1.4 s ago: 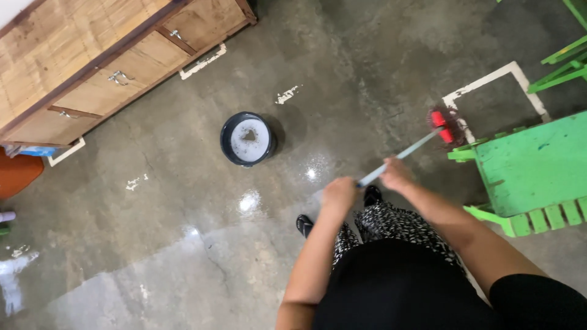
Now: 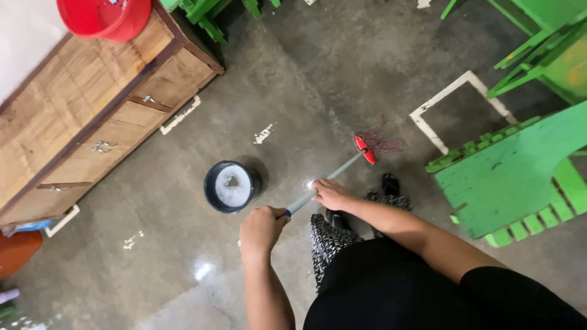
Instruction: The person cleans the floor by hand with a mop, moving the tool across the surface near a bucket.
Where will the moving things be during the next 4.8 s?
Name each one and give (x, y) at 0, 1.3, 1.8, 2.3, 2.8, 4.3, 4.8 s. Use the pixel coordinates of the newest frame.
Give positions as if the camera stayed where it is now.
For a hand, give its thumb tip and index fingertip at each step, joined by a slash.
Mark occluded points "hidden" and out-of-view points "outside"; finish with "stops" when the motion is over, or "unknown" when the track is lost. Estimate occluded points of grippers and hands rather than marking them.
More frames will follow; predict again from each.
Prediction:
mop with red head and pale handle: (332, 176) (421, 119) (407, 126) (416, 129) (413, 131) (437, 122) (365, 185)
left hand: (289, 219)/(286, 212) (384, 143)/(380, 141) (360, 156)/(358, 152) (371, 150)/(369, 145) (366, 152)/(366, 146) (416, 151)/(412, 149) (326, 234)/(322, 222)
right hand: (314, 198)/(315, 187) (395, 141)/(395, 135) (376, 152)/(378, 150) (386, 150)/(391, 144) (382, 155)/(386, 149) (411, 147)/(409, 143) (347, 204)/(345, 198)

